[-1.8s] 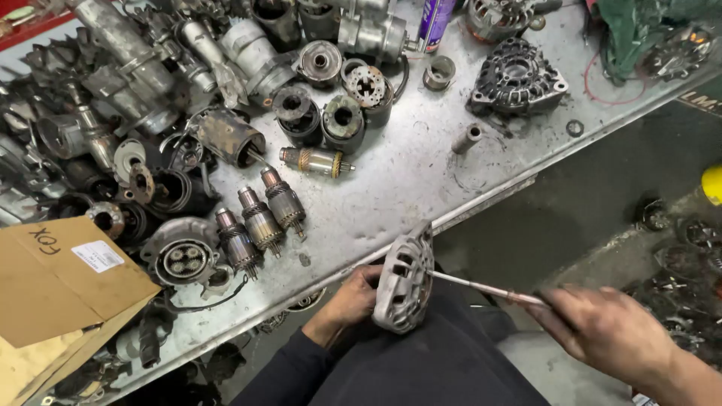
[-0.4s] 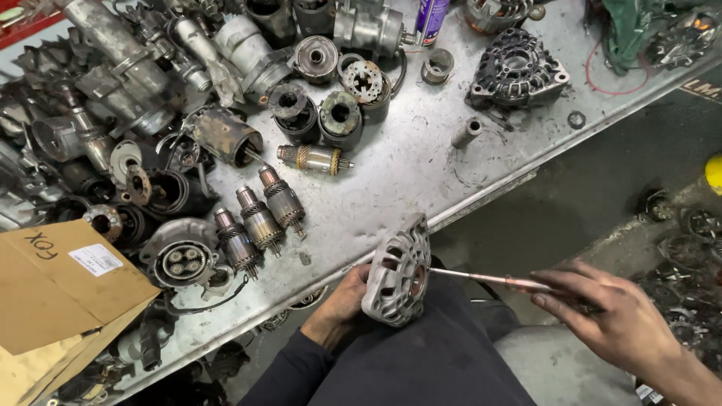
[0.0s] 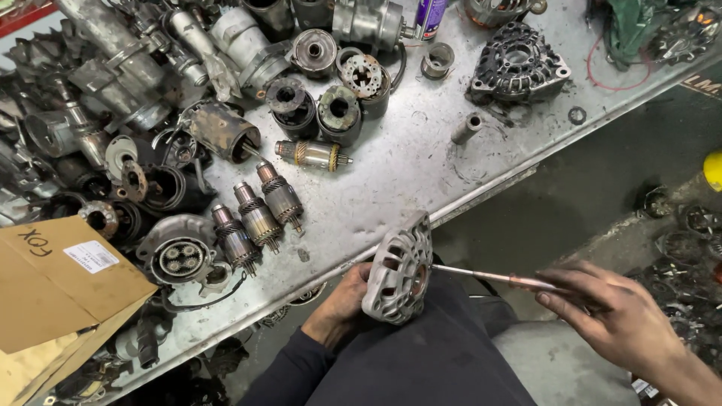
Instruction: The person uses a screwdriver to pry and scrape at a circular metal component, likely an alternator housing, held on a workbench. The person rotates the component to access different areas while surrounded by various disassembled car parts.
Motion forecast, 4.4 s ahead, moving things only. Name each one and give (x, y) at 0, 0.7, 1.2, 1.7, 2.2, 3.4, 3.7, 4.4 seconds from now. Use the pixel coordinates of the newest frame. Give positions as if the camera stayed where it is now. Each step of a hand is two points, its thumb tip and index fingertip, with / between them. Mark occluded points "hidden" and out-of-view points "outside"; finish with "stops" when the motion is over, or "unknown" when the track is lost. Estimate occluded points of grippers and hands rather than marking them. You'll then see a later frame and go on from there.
silver alternator housing with orange bearing: (399, 271) (400, 270) (396, 269) (394, 274) (402, 277) (412, 294) (415, 295) (413, 283)
long screwdriver with reddish handle: (518, 282) (516, 287) (522, 269) (511, 288) (517, 298) (519, 318) (516, 325) (521, 309)
left hand: (392, 280)/(405, 275) (392, 277)/(404, 271) (381, 265)/(394, 247) (384, 280)/(397, 268) (395, 292)/(404, 279) (409, 316)/(421, 298) (409, 317)/(424, 301) (408, 304)/(420, 290)
right hand: (538, 301)/(541, 278) (547, 315)/(540, 289) (560, 294)/(557, 256) (546, 304)/(549, 281) (548, 312)/(573, 328) (530, 348)/(545, 348) (527, 329)/(545, 341) (525, 302)/(544, 336)

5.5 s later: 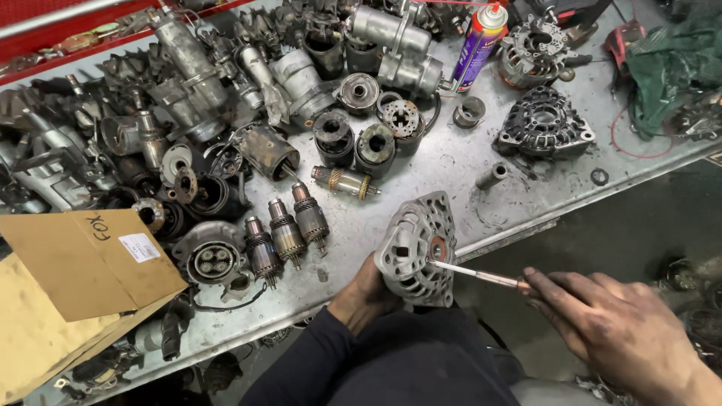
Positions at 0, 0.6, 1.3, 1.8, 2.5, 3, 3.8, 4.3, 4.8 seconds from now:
silver alternator housing with orange bearing: (419, 251) (422, 255) (421, 263) (422, 277) (416, 272) (411, 263) (415, 266) (415, 262) (414, 260)
long screwdriver with reddish handle: (508, 282) (523, 295) (536, 288) (529, 304) (515, 316) (505, 318) (523, 301) (513, 313) (511, 324)
left hand: (399, 232)/(436, 245) (412, 253)/(431, 255) (409, 251)/(434, 254) (413, 272)/(427, 258) (406, 281)/(427, 264) (399, 267)/(420, 260) stops
right hand: (557, 319)/(530, 270) (559, 300)/(548, 285) (576, 313)/(610, 261) (577, 333)/(578, 275) (544, 328)/(545, 311) (530, 337)/(528, 320) (593, 290)/(563, 285) (549, 317)/(553, 334) (534, 328)/(528, 338)

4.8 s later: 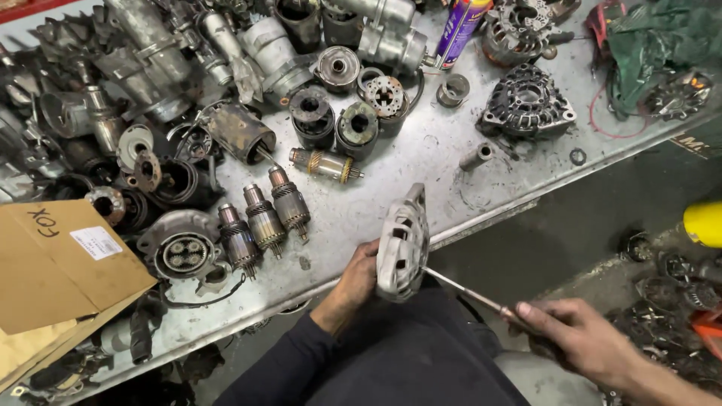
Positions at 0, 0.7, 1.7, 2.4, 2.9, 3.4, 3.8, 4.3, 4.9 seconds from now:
silver alternator housing with orange bearing: (403, 246) (412, 221) (415, 213) (417, 206) (418, 204) stops
long screwdriver with reddish handle: (500, 308) (533, 260) (509, 185) (467, 179) (458, 167) (458, 173) (473, 176) (475, 171) (437, 164)
left hand: (393, 257)/(411, 248) (391, 199)/(425, 202) (411, 194)/(366, 187) (434, 237)/(388, 180) (435, 237)/(390, 181) stops
right hand: (523, 312)/(515, 321) (554, 282)/(545, 280) (558, 164)/(536, 168) (504, 149)/(486, 179) (476, 158)/(481, 186) (491, 138)/(480, 163) (538, 136)/(502, 155) (534, 128)/(500, 161) (476, 114)/(462, 146)

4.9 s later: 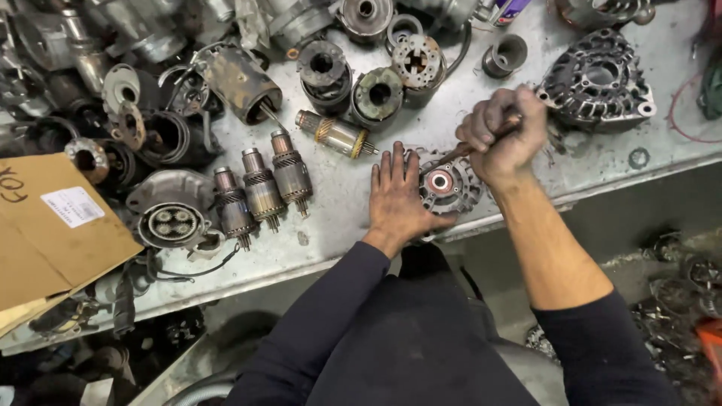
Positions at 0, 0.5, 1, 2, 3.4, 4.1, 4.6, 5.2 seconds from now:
silver alternator housing with orange bearing: (440, 184) (438, 185) (425, 230) (416, 233) (417, 223) (417, 222) (420, 222) (411, 226)
long screwdriver with reddish handle: (467, 148) (468, 148) (445, 177) (429, 218) (426, 227) (433, 232) (437, 224) (402, 219)
left hand: (454, 223)/(409, 150) (455, 227)/(407, 156) (432, 258)/(389, 199) (378, 226)/(375, 208) (413, 269)/(392, 186) (415, 267)/(394, 188) (421, 268)/(396, 188) (427, 221)/(428, 211)
right hand: (534, 90)/(504, 127) (528, 85)/(504, 128) (497, 123)/(477, 159) (462, 210)/(459, 228) (453, 244)/(448, 227) (453, 262)/(463, 248) (478, 250)/(469, 234) (397, 233)/(404, 197)

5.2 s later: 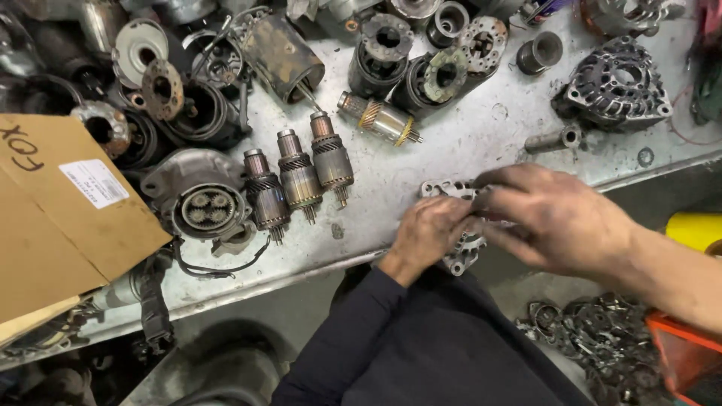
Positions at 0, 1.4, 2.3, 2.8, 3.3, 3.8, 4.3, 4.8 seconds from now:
silver alternator housing with orange bearing: (457, 226) (488, 237) (451, 228) (451, 223) (457, 223) (459, 226) (456, 225) (451, 229)
long screwdriver with reddish handle: (487, 212) (511, 217) (508, 229) (491, 226) (488, 223) (491, 215) (495, 215) (491, 222)
left hand: (474, 220)/(474, 210) (564, 229)/(554, 191) (434, 256)/(427, 187) (438, 258)/(428, 188) (444, 264)/(431, 191) stops
right hand: (484, 226)/(485, 190) (497, 229)/(487, 235) (515, 239)/(518, 207) (537, 240)/(518, 214) (528, 243)/(501, 225) (486, 222)/(485, 184) (516, 227)/(512, 249) (500, 259)/(491, 254)

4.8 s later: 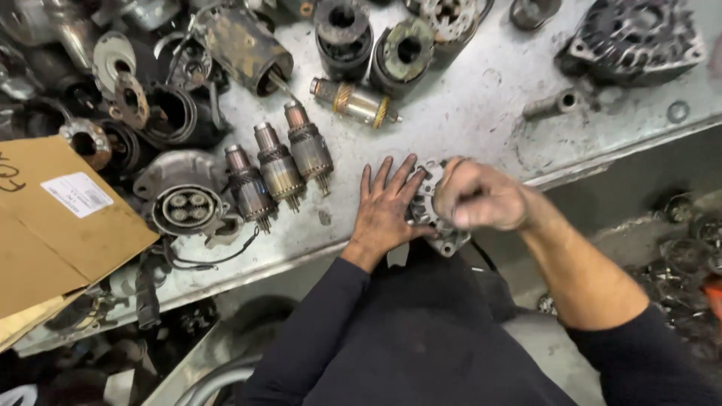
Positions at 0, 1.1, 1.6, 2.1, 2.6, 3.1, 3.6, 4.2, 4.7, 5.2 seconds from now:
silver alternator housing with orange bearing: (442, 206) (454, 203) (453, 201) (454, 202) (446, 204) (441, 203) (441, 205) (440, 204) (440, 209) (460, 211)
long screwdriver with reddish handle: (451, 203) (510, 192) (511, 185) (511, 182) (490, 197) (474, 181) (462, 185) (464, 183) (463, 189) (500, 207)
left hand: (434, 240)/(422, 170) (456, 234)/(462, 178) (459, 234)/(464, 174) (456, 236)/(458, 170) (442, 241)/(433, 162) (439, 242)/(428, 160) (438, 241)/(427, 164) (437, 243)/(429, 161) (435, 246)/(428, 166) (453, 250)/(447, 169)
right hand: (455, 242)/(457, 236) (564, 167)/(537, 190) (553, 178)/(537, 194) (534, 190)/(527, 199) (533, 214)/(517, 198) (506, 204)/(481, 173) (468, 191)/(462, 187) (477, 198)/(463, 196) (507, 156)/(505, 167) (498, 213)/(539, 222)

